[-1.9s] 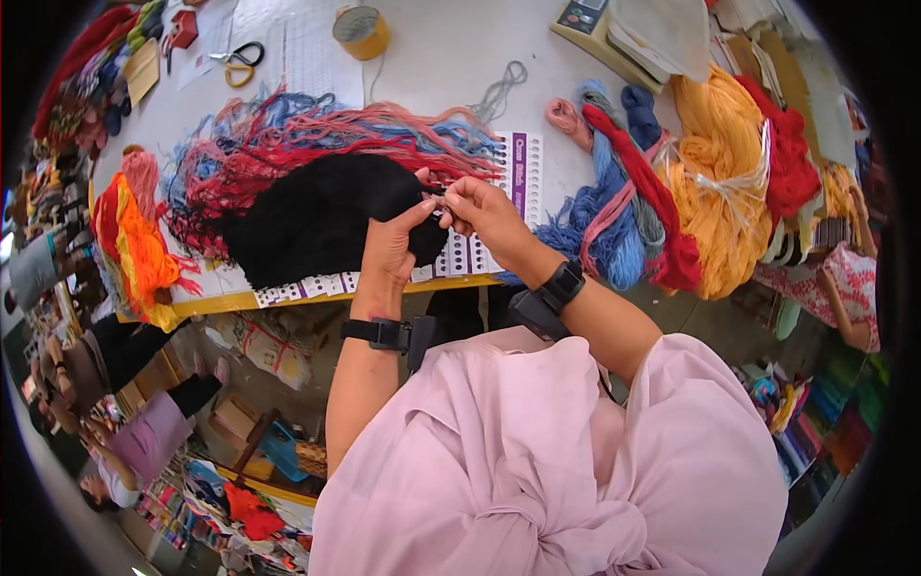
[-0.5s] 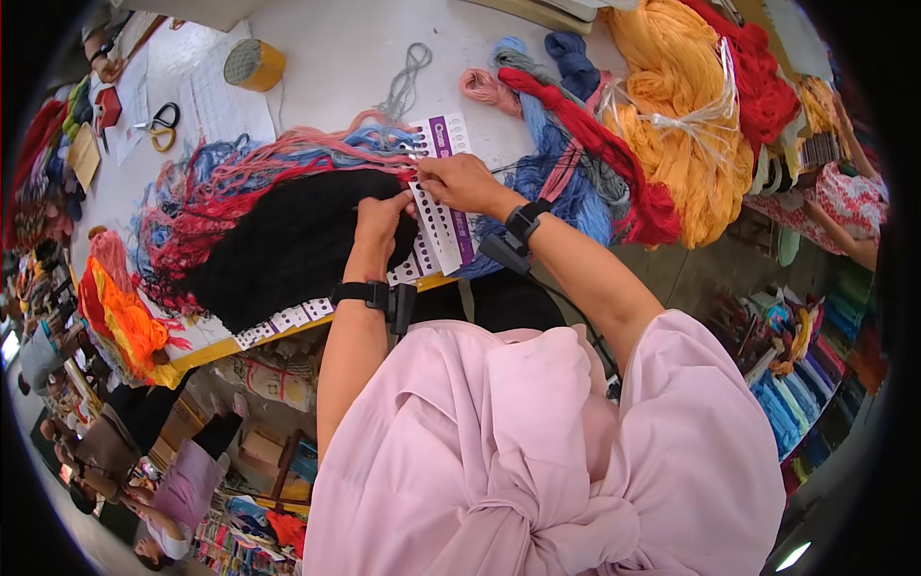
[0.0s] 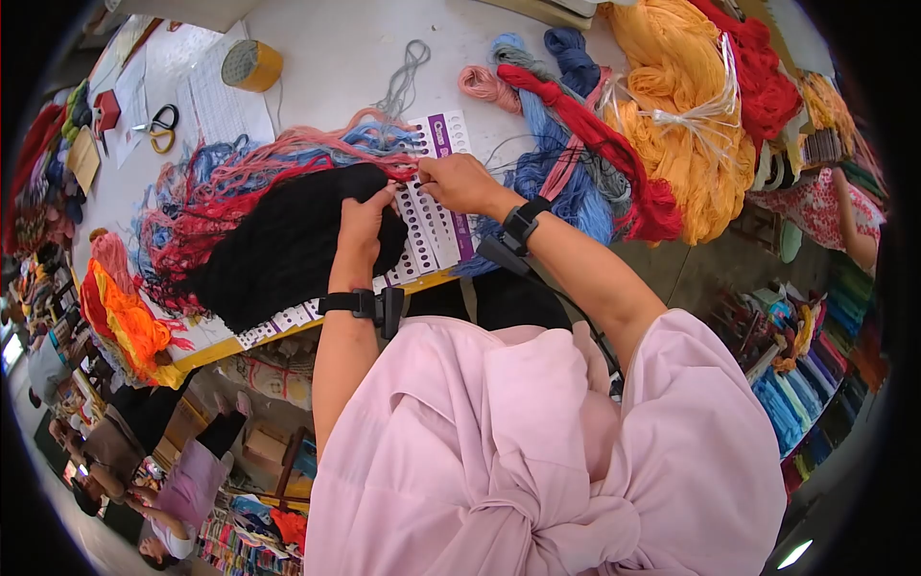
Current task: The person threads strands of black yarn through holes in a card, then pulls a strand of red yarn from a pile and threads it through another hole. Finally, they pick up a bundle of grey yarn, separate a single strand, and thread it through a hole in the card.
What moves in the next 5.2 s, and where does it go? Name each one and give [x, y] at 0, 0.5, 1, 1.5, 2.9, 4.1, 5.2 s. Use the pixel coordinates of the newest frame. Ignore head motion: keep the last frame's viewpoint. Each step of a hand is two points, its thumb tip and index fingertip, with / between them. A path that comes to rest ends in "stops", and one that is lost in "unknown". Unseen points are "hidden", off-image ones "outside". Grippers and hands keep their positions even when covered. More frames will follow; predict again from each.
black yarn bundle: [295, 242] [280, 247] [271, 257] [272, 257] [301, 233] [238, 248] hidden
white and purple card with holes: [449, 184] [449, 184] [449, 184] [449, 184] [442, 191] [445, 192] outside
left hand: [392, 188]/[397, 195] [248, 207]/[253, 200] [332, 211]/[354, 189] [352, 212]/[359, 188] [422, 186]/[426, 192] [180, 246]/[179, 249] unknown
right hand: [424, 186]/[429, 179] [428, 187]/[428, 186] [401, 199]/[406, 198] [381, 206]/[379, 214] [439, 173]/[438, 169] [439, 178]/[443, 175] unknown

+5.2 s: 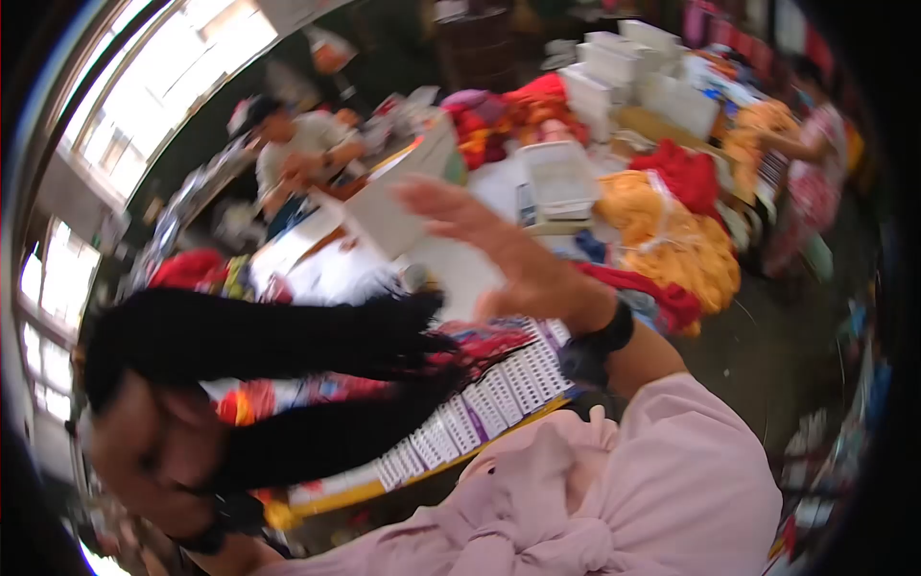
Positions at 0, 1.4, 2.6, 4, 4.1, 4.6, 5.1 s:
black yarn bundle: [237, 353] [488, 314] [519, 289] [641, 299] [651, 318] [731, 290] [619, 260]
left hand: [122, 362]/[143, 328] [511, 424]/[558, 250] [482, 240]/[480, 204] [605, 245]/[597, 217] [633, 282]/[631, 253] [604, 329]/[599, 306] [505, 357]/[493, 348]
right hand: [459, 323]/[417, 201] [554, 343]/[529, 324] [587, 362]/[580, 350] [670, 342]/[658, 356] [664, 369]/[663, 357] [744, 291]/[729, 281] [592, 257]/[603, 232]

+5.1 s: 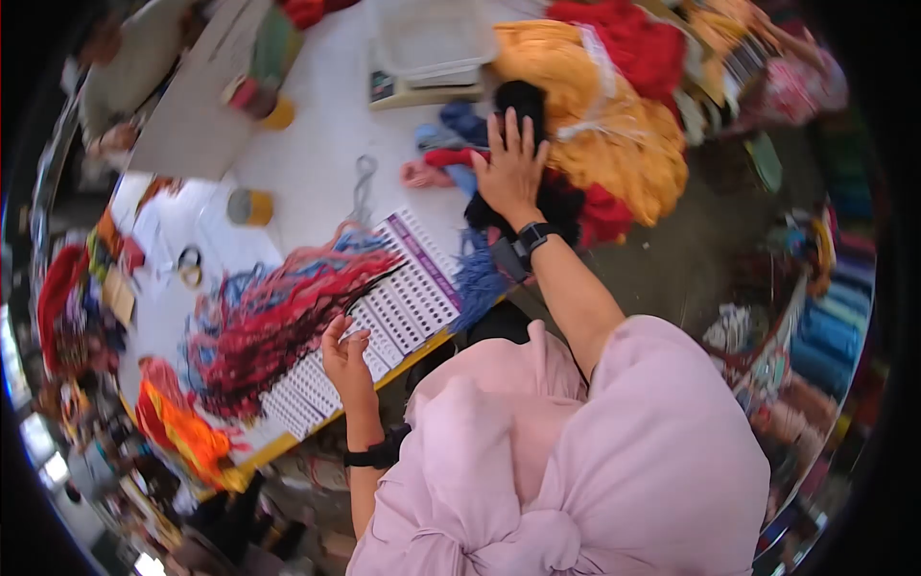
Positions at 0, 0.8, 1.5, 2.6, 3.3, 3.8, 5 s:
black yarn bundle: [521, 166] [510, 180] [594, 121] [347, 112] [357, 139] stops
left hand: [357, 336]/[342, 318] [324, 442]/[315, 434] [339, 324]/[307, 300] [342, 229]/[351, 222] [301, 447]/[303, 434] unknown
right hand: [478, 155]/[498, 118] [501, 116]/[534, 105] [635, 125]/[602, 88] [350, 174]/[338, 145] unknown

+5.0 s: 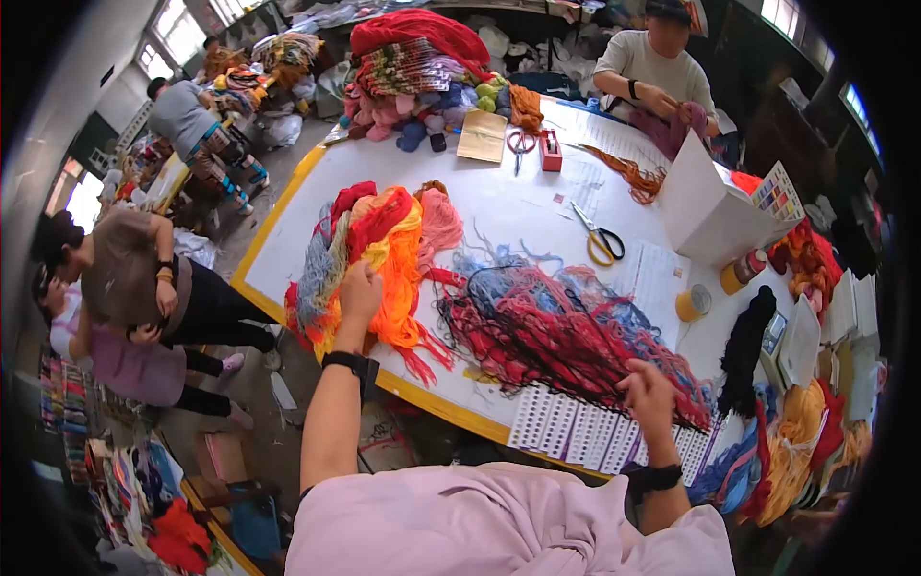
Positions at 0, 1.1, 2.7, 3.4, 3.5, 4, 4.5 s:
black yarn bundle: [744, 353] [752, 347] [756, 407] stops
grey yarn bundle: [314, 274] [314, 274] [314, 274] [314, 274] [314, 274] [330, 248] [275, 245]
left hand: [378, 275]/[369, 261] [472, 287]/[460, 278] [364, 350]/[353, 345] [302, 225]/[296, 224] [310, 208]/[307, 210] [322, 213]/[317, 223] [254, 212]/[269, 201]
right hand: [634, 377]/[629, 364] [746, 308]/[760, 301] [657, 385]/[656, 376] [504, 369]/[500, 360] [490, 372]/[488, 363] [484, 385]/[483, 378] [483, 381]/[481, 374]

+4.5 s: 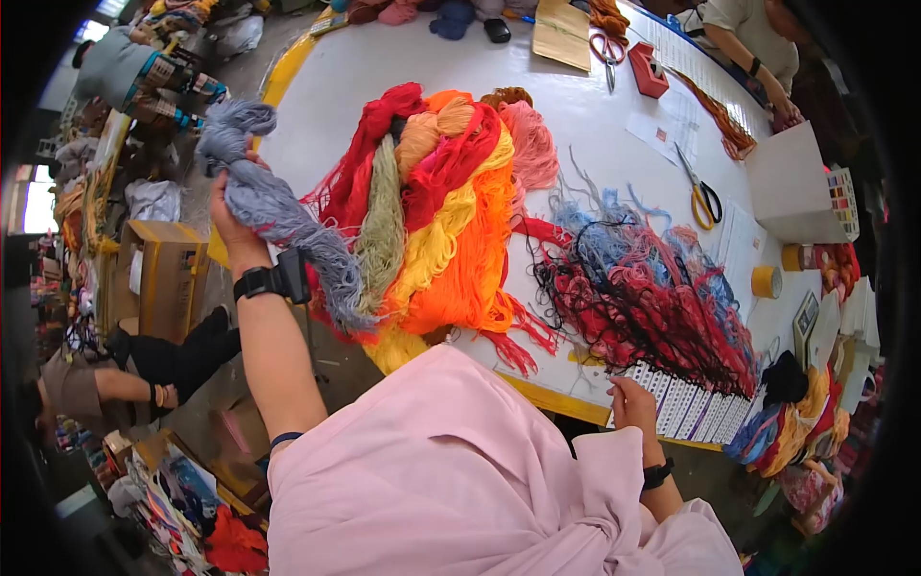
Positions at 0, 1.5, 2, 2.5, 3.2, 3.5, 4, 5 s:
grey yarn bundle: [276, 216] [636, 508] [629, 500] outside hidden hidden outside outside
left hand: [227, 172]/[250, 142] [608, 480]/[609, 460] [584, 464]/[592, 446] [635, 515]/[625, 502] outside/[670, 574] outside [391, 484]/[313, 425] unknown
right hand: [618, 391]/[614, 381] [618, 488]/[627, 444] [624, 482]/[625, 468] [641, 525]/[667, 490] outside/[676, 557] outside [734, 548]/[731, 529] [689, 364]/[682, 351]

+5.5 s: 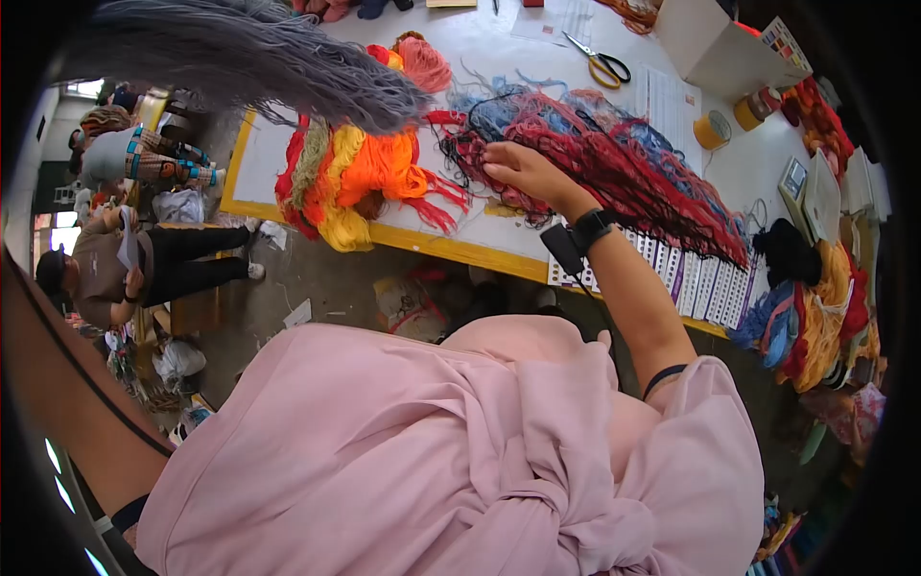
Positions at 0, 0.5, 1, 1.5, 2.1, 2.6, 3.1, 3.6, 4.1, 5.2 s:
grey yarn bundle: [268, 144] [273, 180] [443, 180] [446, 159] [459, 171] [463, 165] [465, 166] [484, 156] [446, 179] [421, 182]

